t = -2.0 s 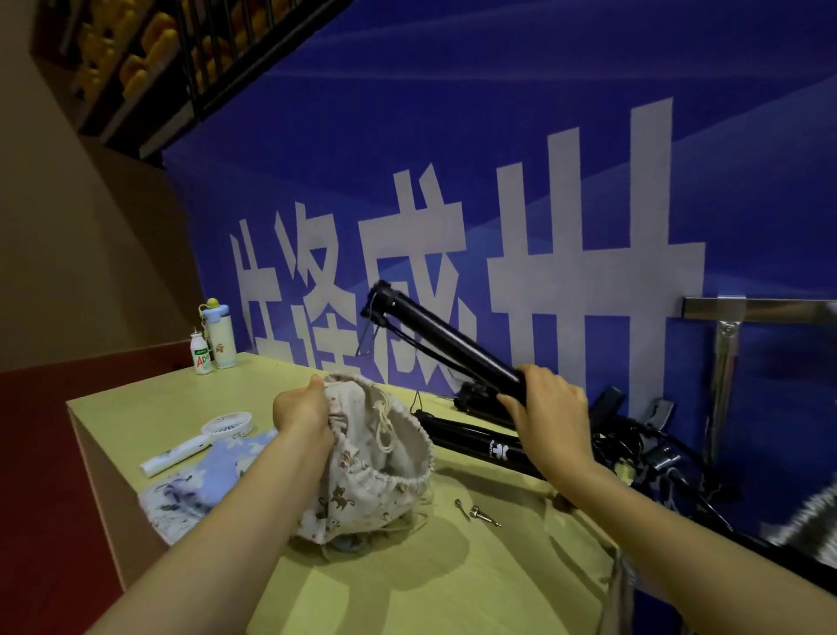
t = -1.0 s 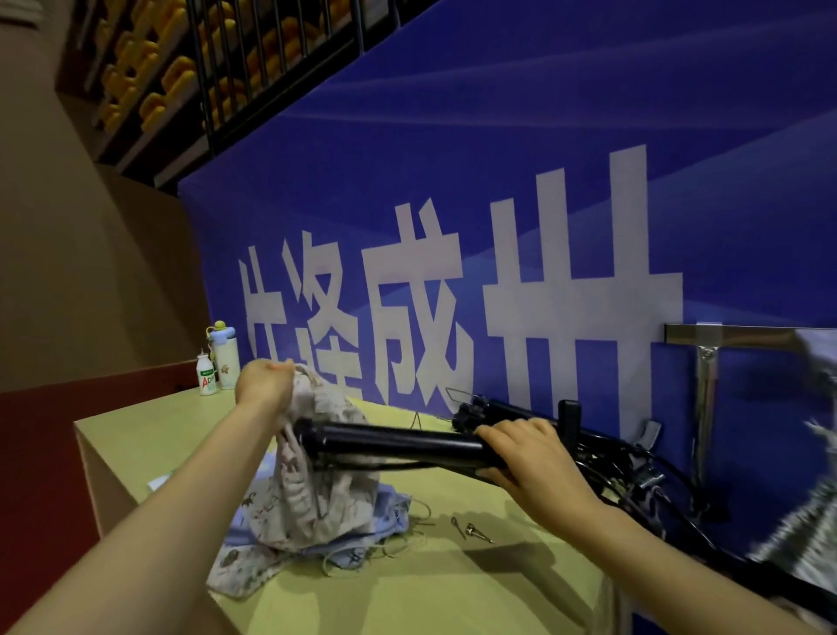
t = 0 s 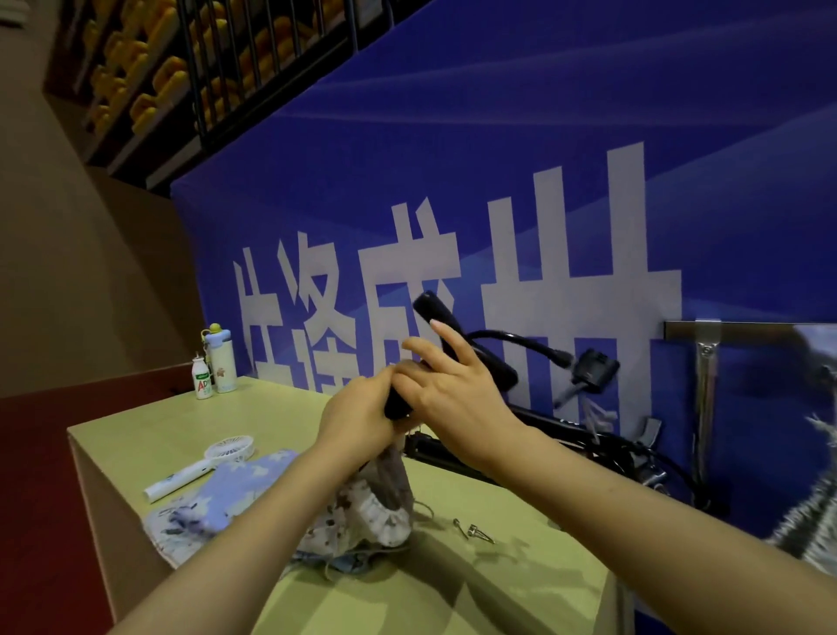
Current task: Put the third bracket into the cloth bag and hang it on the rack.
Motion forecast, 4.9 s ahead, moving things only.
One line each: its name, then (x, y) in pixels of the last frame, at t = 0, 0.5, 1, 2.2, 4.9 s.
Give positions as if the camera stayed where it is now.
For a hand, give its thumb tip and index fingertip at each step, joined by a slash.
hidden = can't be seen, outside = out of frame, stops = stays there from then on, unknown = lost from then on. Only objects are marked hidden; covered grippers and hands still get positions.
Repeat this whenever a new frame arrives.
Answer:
black hand pump with hose: (399, 399) (356, 379) (333, 373) (351, 389) outside
white animal-print drawstring bag: (366, 504) (336, 493) (350, 448) (348, 449) outside
left hand: (416, 411)/(402, 375) (382, 350)/(359, 330) (351, 360)/(330, 328) (370, 335)/(359, 354) outside
right hand: (414, 404)/(401, 388) (396, 414)/(386, 421) (410, 353)/(401, 355) (407, 354)/(409, 359) outside

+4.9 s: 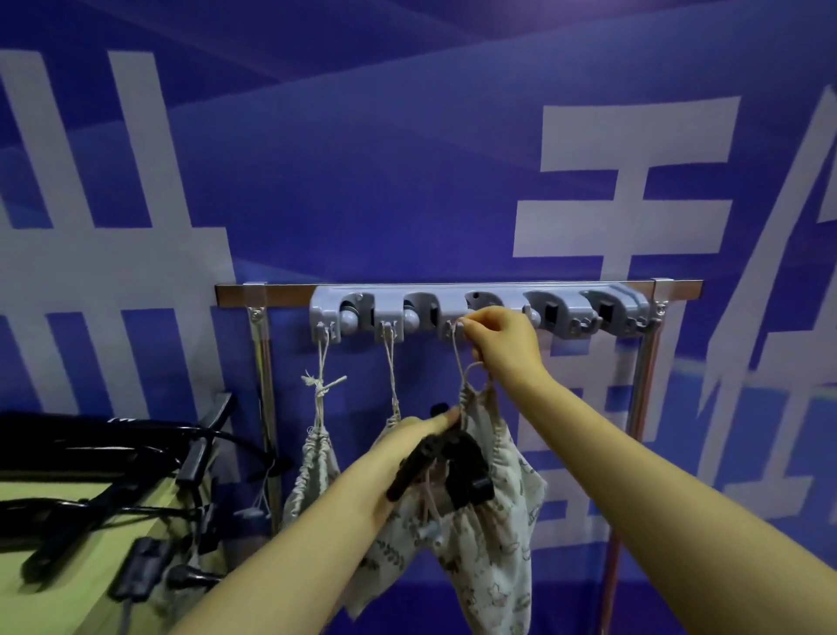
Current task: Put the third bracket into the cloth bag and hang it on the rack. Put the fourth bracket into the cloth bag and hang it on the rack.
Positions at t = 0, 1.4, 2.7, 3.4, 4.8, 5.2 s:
left hand: (459, 408)/(451, 441) outside outside outside outside outside
right hand: (467, 321)/(460, 330) outside outside outside outside outside

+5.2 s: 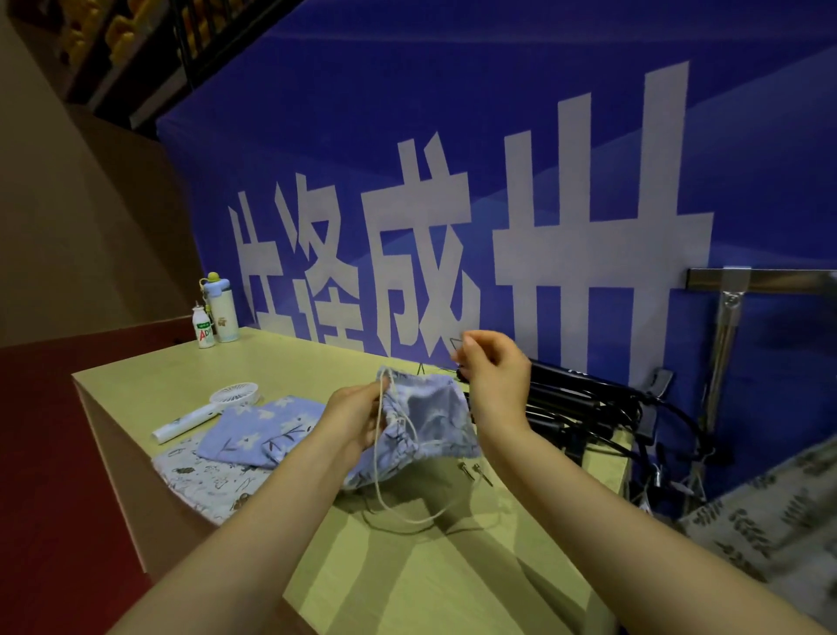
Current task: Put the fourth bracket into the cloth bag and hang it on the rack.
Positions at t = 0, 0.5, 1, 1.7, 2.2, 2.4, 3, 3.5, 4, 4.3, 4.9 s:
black hand pump with white logo: (552, 432) (552, 432) (552, 432) (506, 408) (513, 369) (526, 340) (526, 372) (508, 370) (472, 328) (413, 308) (384, 304)
blue floral drawstring bag: (412, 426) (373, 419) (366, 411) (400, 409) (392, 414) (380, 413) (379, 418) (415, 412) (398, 448) (373, 434) (371, 424)
left hand: (389, 378)/(393, 400) (339, 331)/(358, 350) (340, 336)/(363, 346) (361, 346)/(382, 353) (346, 349)/(359, 354) (328, 341)/(343, 342) (367, 315)/(370, 332) (413, 316)/(422, 327) (446, 377)/(433, 351) (409, 346)/(388, 319) (392, 338)/(371, 305)
right hand: (469, 338)/(462, 335) (429, 439)/(421, 439) (389, 382)/(397, 397) (519, 422)/(534, 412) (528, 395)/(545, 377) (546, 382)/(558, 365) (521, 404)/(526, 367) (493, 388)/(493, 363) (445, 393)/(420, 370) (429, 422)/(451, 447) (444, 338)/(456, 358)

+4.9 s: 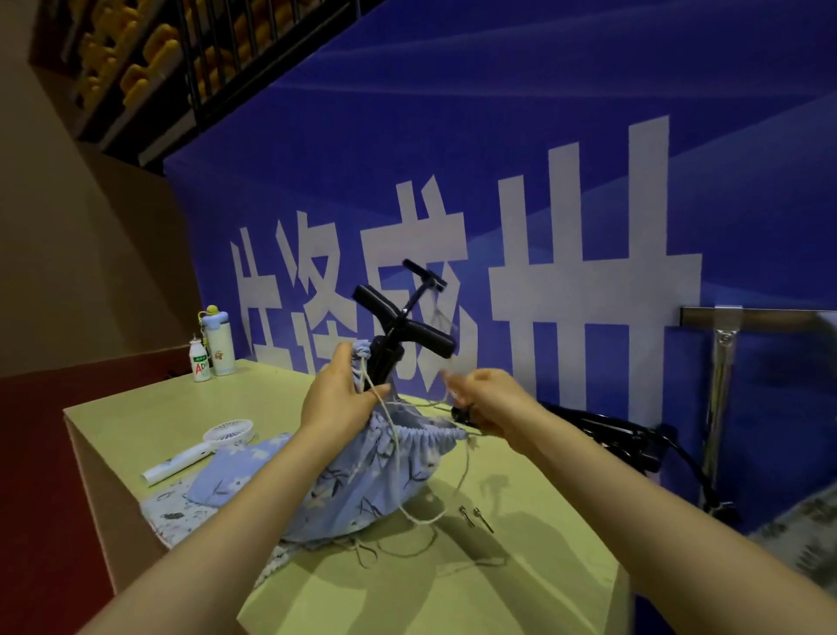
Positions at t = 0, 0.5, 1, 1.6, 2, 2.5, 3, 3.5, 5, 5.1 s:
black hand pump with white logo: (382, 360) (371, 353) (412, 383) (458, 465) (458, 384) outside hidden hidden outside outside
blue floral drawstring bag: (369, 471) (363, 465) (364, 466) (373, 485) (382, 478) hidden hidden hidden outside outside
left hand: (390, 379)/(369, 346) (388, 358)/(360, 341) (452, 302)/(417, 266) (436, 224)/(446, 219) (422, 103)/(450, 126) outside unknown
right hand: (443, 379)/(454, 400) (456, 280)/(448, 268) (439, 263)/(422, 238) (446, 223)/(433, 210) (429, 227)/(424, 229) outside/(659, 81) unknown

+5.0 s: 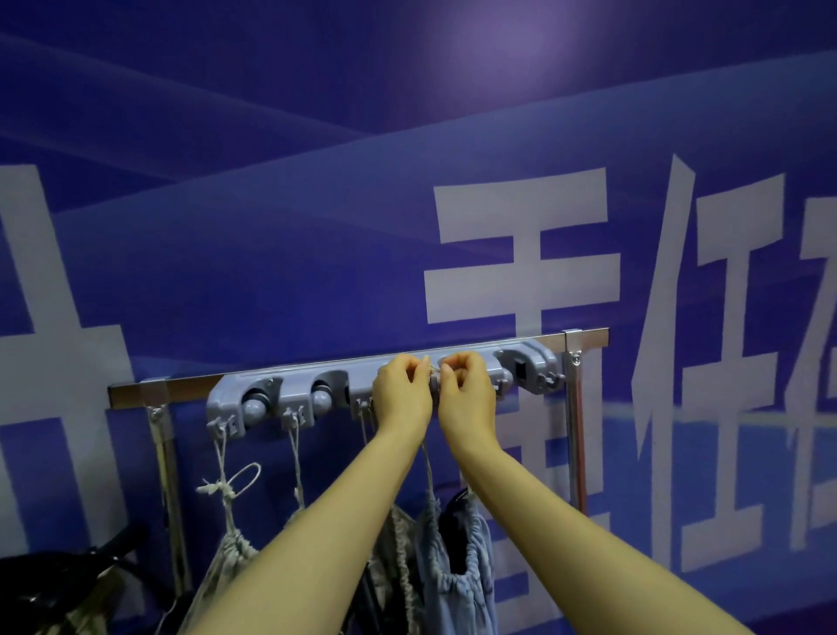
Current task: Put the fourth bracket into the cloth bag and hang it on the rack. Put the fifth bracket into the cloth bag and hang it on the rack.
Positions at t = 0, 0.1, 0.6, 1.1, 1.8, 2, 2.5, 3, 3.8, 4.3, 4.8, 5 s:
black hand pump with white logo: (454, 534) (461, 534) (451, 575) (451, 575) hidden hidden hidden hidden hidden hidden hidden hidden
blue floral drawstring bag: (455, 583) (461, 578) outside outside hidden hidden hidden hidden hidden hidden hidden hidden
left hand: (420, 354)/(428, 376) (418, 361)/(424, 385) (415, 417)/(426, 428) outside outside unknown
right hand: (447, 362)/(442, 367) (446, 375)/(440, 380) (422, 436)/(436, 414) outside outside outside outside unknown

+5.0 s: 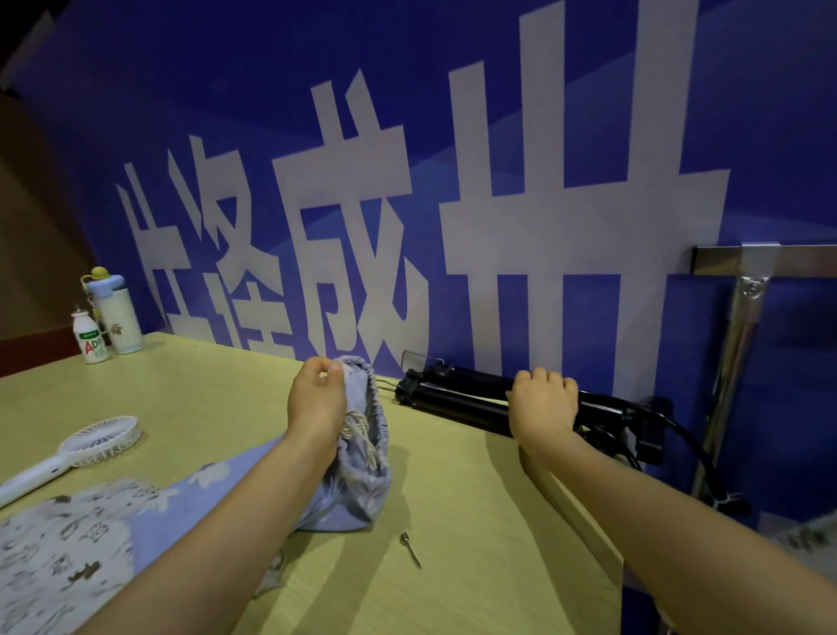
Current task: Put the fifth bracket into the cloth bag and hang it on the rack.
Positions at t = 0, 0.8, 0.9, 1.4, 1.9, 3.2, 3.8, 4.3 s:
black hand pump with hose: (536, 394) (528, 375) (529, 359) (452, 341) (385, 383) (261, 340) (217, 306) hidden
blue drawstring bag with white flowers: (343, 471) (339, 470) (336, 469) (276, 452) (260, 484) (282, 468) (285, 455) (349, 340)
left hand: (333, 362)/(344, 375) (321, 370)/(333, 379) (312, 369)/(325, 376) (195, 340)/(215, 356) (263, 329)/(265, 351) (342, 328)/(335, 293) (287, 231)/(258, 237) outside
right hand: (513, 396)/(523, 377) (508, 371)/(516, 357) (501, 354)/(511, 336) (448, 360)/(443, 317) (386, 395)/(353, 356) (293, 294)/(315, 269) (342, 345)/(334, 363) outside

